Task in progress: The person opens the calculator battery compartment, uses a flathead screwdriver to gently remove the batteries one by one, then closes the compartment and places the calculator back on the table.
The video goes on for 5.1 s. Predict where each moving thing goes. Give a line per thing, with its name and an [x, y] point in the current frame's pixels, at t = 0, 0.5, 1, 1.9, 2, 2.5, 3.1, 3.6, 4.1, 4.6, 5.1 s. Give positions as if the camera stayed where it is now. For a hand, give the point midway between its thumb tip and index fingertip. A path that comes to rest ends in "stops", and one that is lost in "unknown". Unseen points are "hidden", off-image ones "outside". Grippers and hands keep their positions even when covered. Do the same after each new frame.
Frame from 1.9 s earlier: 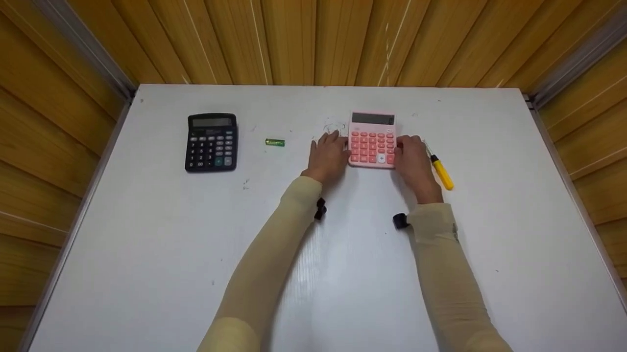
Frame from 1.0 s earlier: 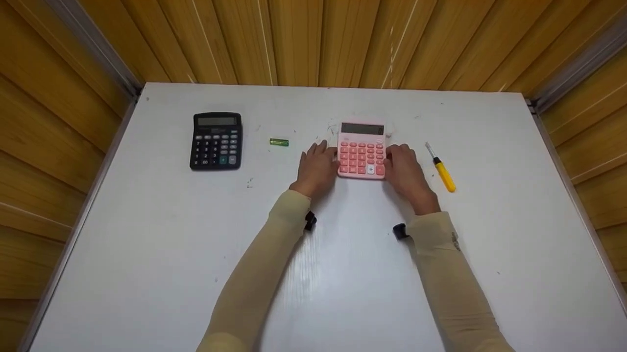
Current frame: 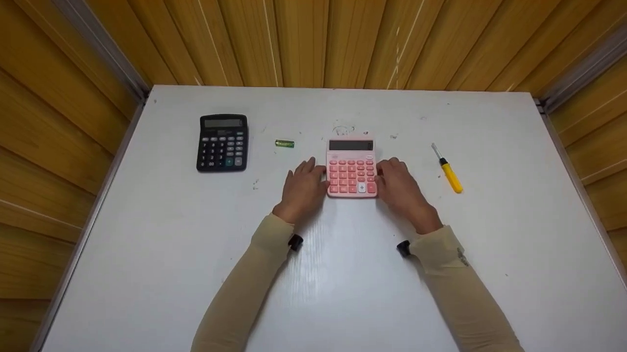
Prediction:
pink calculator: [352, 167] [346, 175] [342, 185] [335, 202] [335, 202] [334, 201] [334, 201] [334, 201] [336, 201] [336, 198] [338, 196]
left hand: [332, 178] [326, 186] [321, 195] [313, 211] [313, 211] [312, 194] [313, 194] [313, 195] [314, 193] [315, 189] [317, 187]
right hand: [380, 176] [375, 185] [371, 194] [366, 213] [365, 214] [363, 196] [363, 196] [363, 197] [365, 202] stops

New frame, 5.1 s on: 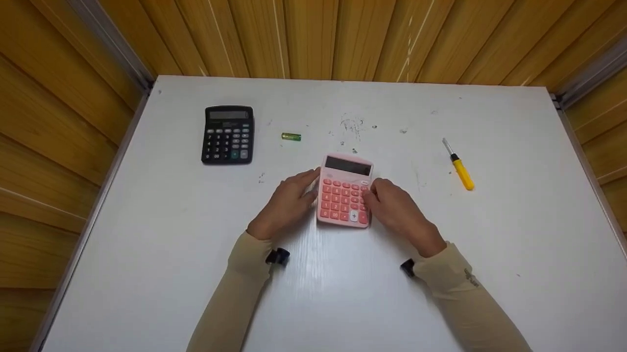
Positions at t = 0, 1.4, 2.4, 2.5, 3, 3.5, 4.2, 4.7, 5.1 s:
left hand: [324, 181] [331, 175] [335, 176] [337, 178] [343, 187] stops
right hand: [372, 198] [373, 189] [364, 192] [364, 191] [362, 188] [357, 187] stops

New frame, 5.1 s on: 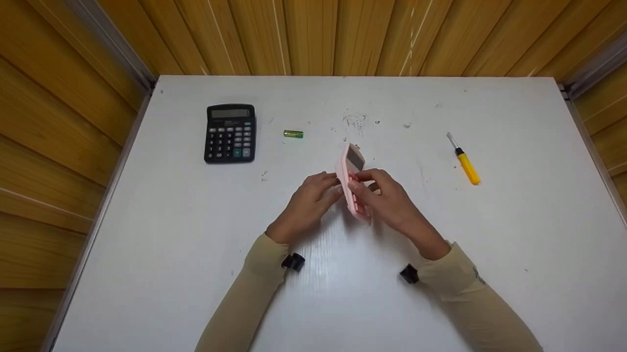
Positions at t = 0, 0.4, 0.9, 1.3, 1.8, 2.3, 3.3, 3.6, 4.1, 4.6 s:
right hand: [358, 183] [359, 180] [359, 182] [358, 182] [363, 179] [371, 175] [372, 177] [371, 179] stops

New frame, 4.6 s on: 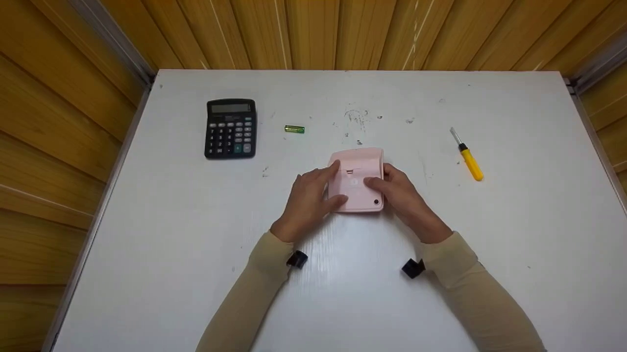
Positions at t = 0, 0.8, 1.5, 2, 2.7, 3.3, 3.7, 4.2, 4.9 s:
right hand: [371, 177] [372, 177] [380, 178] [382, 180] [383, 180] [383, 183] [384, 184] [385, 182] [381, 177]

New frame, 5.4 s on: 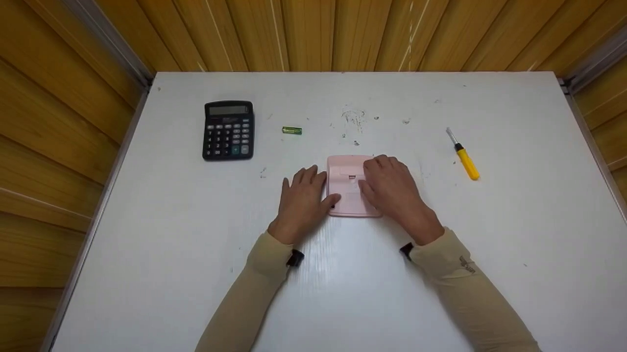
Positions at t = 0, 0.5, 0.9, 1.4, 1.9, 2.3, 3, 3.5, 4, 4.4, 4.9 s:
right hand: [370, 177] [364, 179] [362, 178] [361, 178] [361, 177] [360, 178] [359, 177] [357, 174] [356, 176] [358, 172] [361, 168]

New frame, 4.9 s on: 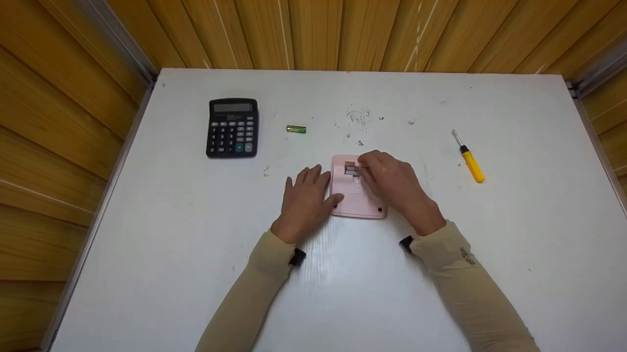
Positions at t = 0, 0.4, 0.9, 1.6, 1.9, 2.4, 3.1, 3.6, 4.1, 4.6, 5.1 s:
pink battery cover: [354, 163] [354, 164] [353, 167] [354, 169] [358, 167] [372, 161] [393, 153] [396, 156] [398, 160] [398, 164] [399, 166]
right hand: [365, 168] [364, 168] [364, 176] [365, 177] [370, 175] [383, 171] [403, 166] [408, 167] [409, 171] stops

